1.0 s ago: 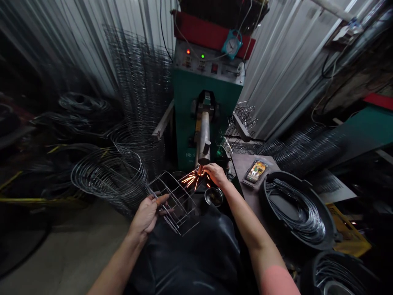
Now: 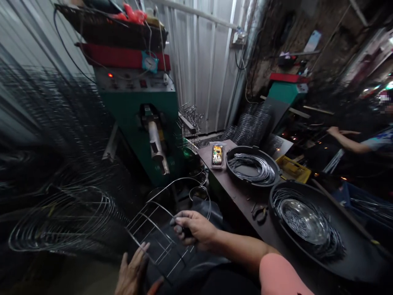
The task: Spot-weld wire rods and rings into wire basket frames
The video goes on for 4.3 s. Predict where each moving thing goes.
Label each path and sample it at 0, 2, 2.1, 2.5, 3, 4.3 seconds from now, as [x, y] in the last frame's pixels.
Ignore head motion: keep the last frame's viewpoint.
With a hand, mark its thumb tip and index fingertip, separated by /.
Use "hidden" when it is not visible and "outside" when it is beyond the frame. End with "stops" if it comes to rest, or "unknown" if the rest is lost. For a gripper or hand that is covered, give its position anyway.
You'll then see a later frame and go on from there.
wire basket frame: [165, 231] [155, 221] [156, 221] [159, 219] [152, 217] [153, 204]
left hand: [158, 274]/[153, 255] [153, 232]/[146, 231] [153, 234]/[145, 233] [156, 236]/[148, 231] [151, 233]/[145, 230] [148, 213]/[143, 216]
right hand: [174, 219]/[173, 223] [302, 226]/[300, 224] [303, 224]/[302, 224] [214, 186]/[214, 191] [175, 182]/[177, 188] [167, 173]/[170, 177]

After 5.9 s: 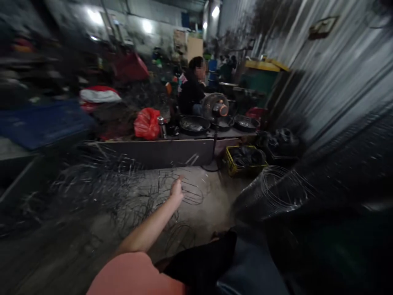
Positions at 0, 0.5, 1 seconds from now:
left hand: [185, 175]/[184, 176] [161, 159]/[165, 158] [280, 260]/[277, 243]

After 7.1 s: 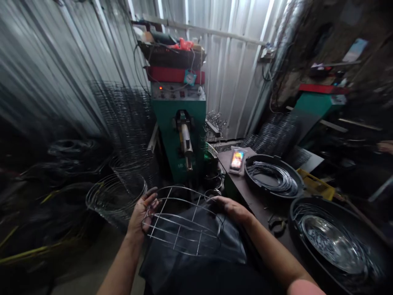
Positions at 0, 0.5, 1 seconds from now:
wire basket frame: [183, 220] [190, 193] [176, 203]
left hand: [156, 196]/[154, 189] [178, 198]/[175, 194] [171, 202]/[167, 203]
right hand: [220, 205]/[209, 202] [206, 201]/[200, 201] [214, 242]/[209, 237]

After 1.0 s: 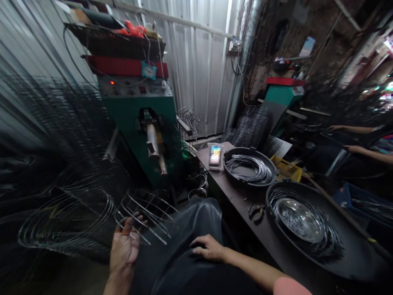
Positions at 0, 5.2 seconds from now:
wire basket frame: [144, 216] [165, 199]
left hand: [136, 217]/[132, 218] [168, 205]/[161, 204]
right hand: [193, 248]/[189, 243] [266, 141]/[266, 143]

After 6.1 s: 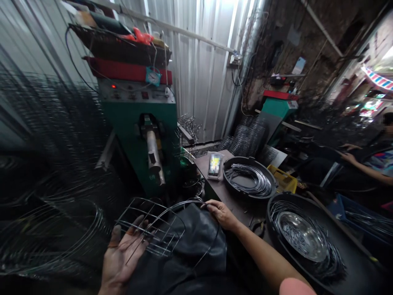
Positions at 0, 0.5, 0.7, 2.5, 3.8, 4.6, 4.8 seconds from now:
wire basket frame: [150, 227] [153, 225] [152, 226] [158, 230] [160, 236] [158, 230] [150, 224]
curved wire rod: [167, 211] [171, 218] [170, 219] [172, 231] [181, 234] [177, 234] [168, 227]
bent wire loop: [200, 202] [197, 211] [193, 212] [187, 226] [235, 190] [194, 192] [189, 187]
left hand: [125, 229]/[141, 217] [135, 229]/[145, 215] [136, 231]/[143, 221] [155, 237]/[155, 239] [157, 242]/[153, 233] [155, 227]/[153, 223] [145, 214]/[145, 215]
right hand: [207, 206]/[201, 210] [198, 214]/[197, 218] [193, 213]/[192, 215] [185, 225]/[180, 224] [240, 182]/[234, 181] [197, 187]/[197, 186] [192, 181]/[191, 180]

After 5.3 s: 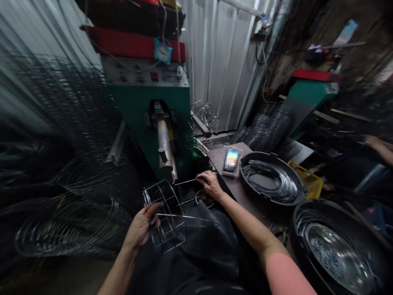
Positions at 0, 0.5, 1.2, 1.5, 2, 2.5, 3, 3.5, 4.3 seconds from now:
wire basket frame: [164, 216] [161, 210] [164, 204] [164, 204] [164, 206] [164, 203] [166, 207] [166, 201] [165, 199]
bent wire loop: [192, 187] [189, 187] [188, 183] [188, 182] [188, 181] [190, 184] [189, 185] [187, 181] [182, 184]
left hand: [161, 207]/[162, 206] [159, 201]/[162, 203] [160, 195]/[163, 198] [160, 195]/[162, 197] [158, 192]/[161, 196] [158, 193]/[161, 196] [160, 194]/[160, 197] [158, 194]/[159, 194] [159, 191]/[158, 193]
right hand: [197, 180]/[196, 180] [193, 180]/[192, 181] [193, 177]/[192, 178] [193, 176]/[192, 177] [192, 174]/[191, 175] [153, 240]/[153, 222] [163, 227]/[155, 216] [193, 184]/[190, 184] [187, 184]/[186, 185]

